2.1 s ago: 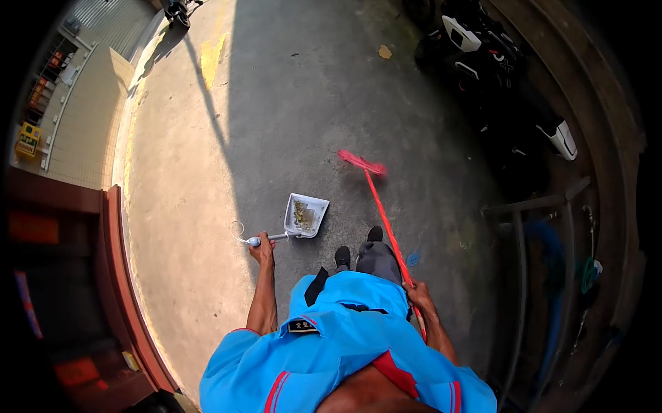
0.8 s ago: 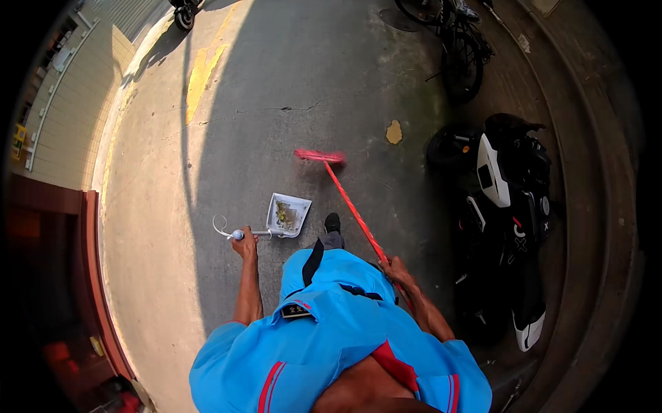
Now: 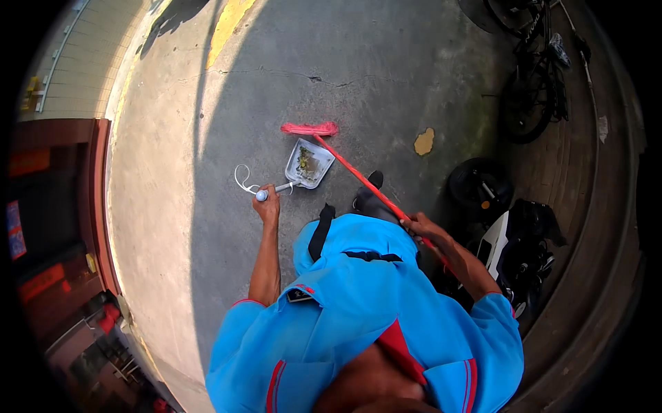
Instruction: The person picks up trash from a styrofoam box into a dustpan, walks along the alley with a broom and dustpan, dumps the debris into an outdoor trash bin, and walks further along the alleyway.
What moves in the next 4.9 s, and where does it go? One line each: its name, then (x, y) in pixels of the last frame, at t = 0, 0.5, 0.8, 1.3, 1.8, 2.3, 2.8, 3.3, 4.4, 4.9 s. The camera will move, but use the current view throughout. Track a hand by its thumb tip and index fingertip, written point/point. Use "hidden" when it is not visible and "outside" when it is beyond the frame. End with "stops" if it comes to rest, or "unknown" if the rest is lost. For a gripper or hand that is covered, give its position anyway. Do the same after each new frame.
red broom: (354, 171) (368, 136) (377, 107) (330, 50) (282, 34) (315, 24) outside outside outside outside
white long-handled dustpan: (306, 167) (316, 154) (313, 131) (292, 81) (283, 75) (283, 66) (298, 41) outside outside outside
white cable: (243, 178) (246, 174) (242, 162) (233, 117) (238, 122) (236, 112) (238, 75) (229, 2) outside outside
left hand: (270, 185)/(272, 186) (274, 177)/(273, 180) (269, 158)/(269, 162) (259, 109)/(261, 112) (262, 108)/(262, 111) (261, 100)/(261, 104) (260, 65)/(260, 71) outside/(247, 2) outside outside
right hand: (402, 221)/(405, 228) (429, 186)/(429, 191) (434, 154)/(434, 161) (397, 81)/(403, 86) (324, 35)/(329, 37) outside/(392, 7) outside outside outside outside

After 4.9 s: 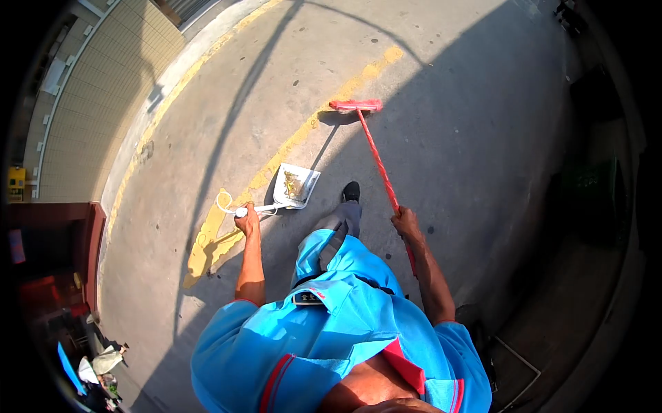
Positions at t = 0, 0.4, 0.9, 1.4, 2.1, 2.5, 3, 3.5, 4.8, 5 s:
red broom: (379, 163) (365, 141) (385, 76) (409, 20) outside outside outside outside (541, 50) (553, 52)
white long-handled dustpan: (293, 189) (306, 142) (320, 108) (343, 35) outside outside outside outside (521, 18) (528, 22)
white cable: (224, 202) (248, 155) (257, 120) (283, 37) outside outside outside outside outside outside
small blue and white carton: outside outside outside outside outside (332, 14) (334, 48) (372, 33) (477, 47) (483, 48)
left hand: (249, 203)/(250, 204) (273, 157)/(275, 158) (283, 124)/(281, 126) (304, 37)/(301, 41) outside outside outside outside outside outside
right hand: (395, 217)/(397, 217) (407, 190)/(407, 187) (444, 119)/(437, 115) (443, 46)/(443, 48) outside outside (447, 1)/outside (479, 9)/(478, 13) (534, 44)/(533, 46) (545, 44)/(544, 45)

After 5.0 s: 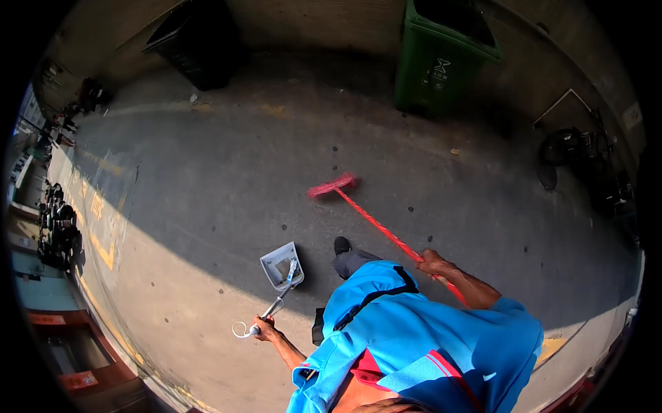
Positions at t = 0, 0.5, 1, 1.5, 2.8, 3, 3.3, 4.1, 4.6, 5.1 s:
red broom: (380, 227) (341, 161) (301, 114) (251, 91) (182, 68) (182, 66) (182, 59) (172, 60) (168, 60) (168, 64)
white long-handled dustpan: (282, 268) (262, 208) (248, 151) (218, 128) (163, 94) (163, 85) (167, 80) (163, 78) (159, 82) (158, 84)
white cable: (241, 330) (210, 253) (203, 188) (183, 159) (142, 112) (142, 101) (141, 96) (140, 93) (141, 98) (142, 98)
small blue and white carton: (292, 269) (280, 239) (279, 198) (257, 183) (198, 140) (196, 133) stops
clear round plastic lid: (193, 98) (193, 98) (193, 98) (193, 98) hidden hidden hidden (180, 94) hidden hidden
left hand: (255, 317)/(258, 318) (226, 243)/(230, 247) (219, 178)/(221, 182) (197, 147)/(200, 151) (152, 104)/(154, 107) (152, 94)/(153, 97) stops
right hand: (419, 270)/(422, 272) (380, 204)/(382, 205) (349, 135)/(350, 137) (295, 87)/(296, 91) (196, 64)/(198, 65) (194, 61)/(196, 62) (193, 53)/(195, 54) (187, 43)/(188, 42) (180, 50)/(182, 51) (178, 60)/(180, 60)

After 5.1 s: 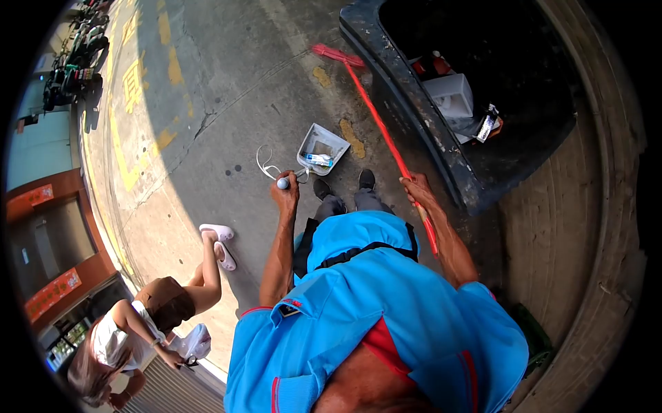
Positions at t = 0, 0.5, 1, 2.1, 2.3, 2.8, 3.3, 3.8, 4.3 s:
red broom: (379, 122) (365, 159) (346, 174) (364, 158) (360, 153) (361, 156) (366, 170) (366, 184) (347, 174)
white long-handled dustpan: (321, 152) (309, 153) (302, 158) (283, 144) (248, 103) hidden hidden outside outside
white cable: (266, 162) (263, 163) (261, 164) (208, 176) (163, 188) (62, 229) (69, 224) (216, 254) (79, 179)
small blue and white carton: (319, 159) (308, 161) (298, 165) (278, 154) (245, 117) outside outside hidden hidden
clear round plastic lid: hidden hidden (287, 160) (286, 148) (254, 110) outside (518, 48) hidden hidden
left hand: (291, 174)/(291, 173) (287, 177)/(287, 177) (284, 177)/(284, 176) (239, 182)/(241, 182) (196, 191)/(200, 187) (125, 253)/(119, 235) (165, 276)/(154, 282) (198, 246)/(193, 255) (133, 207)/(133, 207)
right hand: (402, 180)/(404, 183) (389, 217)/(392, 219) (392, 244)/(392, 245) (407, 232)/(406, 234) (402, 220)/(404, 227) (400, 218)/(403, 225) (395, 227)/(396, 234) (384, 231)/(386, 238) (369, 226)/(369, 230)

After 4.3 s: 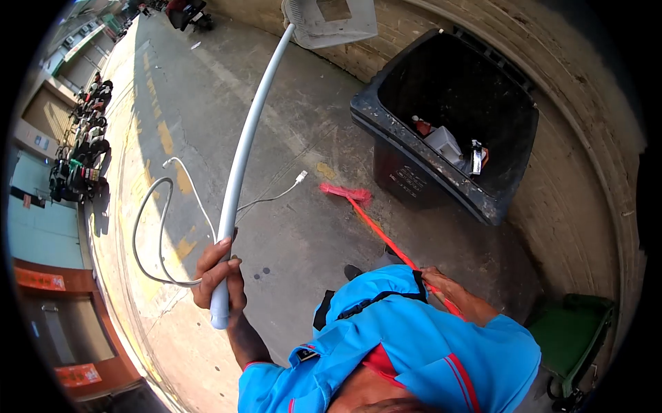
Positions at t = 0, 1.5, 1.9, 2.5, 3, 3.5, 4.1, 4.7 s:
red broom: (385, 239) (296, 112) (261, 86) (231, 61) (221, 47) (212, 39) (212, 34) (197, 40)
white long-handled dustpan: (327, 21) (214, 159) (198, 124) (191, 96) (187, 76) (182, 59) (183, 49) (180, 50)
white cable: (165, 231) (166, 202) (161, 158) (160, 120) (157, 95) (160, 73) (168, 57) (164, 60)
left hand: (234, 264)/(234, 264) (180, 192)/(181, 196) (173, 147)/(175, 150) (170, 112)/(171, 115) (166, 88)/(167, 91) (168, 68)/(169, 70) (176, 53)/(177, 55) (171, 56)/(172, 57)
right hand: (418, 275)/(419, 279) (316, 141)/(320, 144) (283, 104)/(286, 107) (250, 61)/(253, 63) (235, 46)/(238, 47) (218, 39)/(221, 39) (218, 31)/(220, 32) (207, 27)/(208, 28)

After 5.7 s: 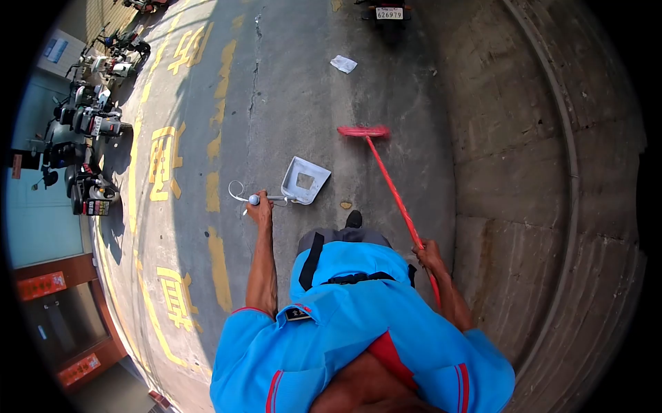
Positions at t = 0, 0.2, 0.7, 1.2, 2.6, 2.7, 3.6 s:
red broom: (393, 191) (399, 162) (396, 82) (380, 64) (323, 3) outside outside
white long-handled dustpan: (303, 182) (309, 157) (319, 99) (320, 66) (278, 25) (275, 21) (265, 8)
white cable: (237, 192) (242, 167) (259, 104) (271, 74) (235, 44) (232, 40) (229, 25)
white piece of paper: (343, 64) (343, 64) (343, 64) (342, 65) (288, 79) (286, 75) (278, 57)
left hand: (263, 190)/(263, 193) (268, 163)/(268, 166) (283, 102)/(285, 107) (295, 72)/(293, 77) (253, 36)/(254, 41) (251, 32)/(251, 36) (245, 20)/(245, 23)
right hand: (415, 249)/(417, 252) (415, 214)/(418, 217) (407, 115)/(409, 120) (400, 89)/(404, 92) (371, 8)/(374, 11) (365, 3)/(369, 6) outside

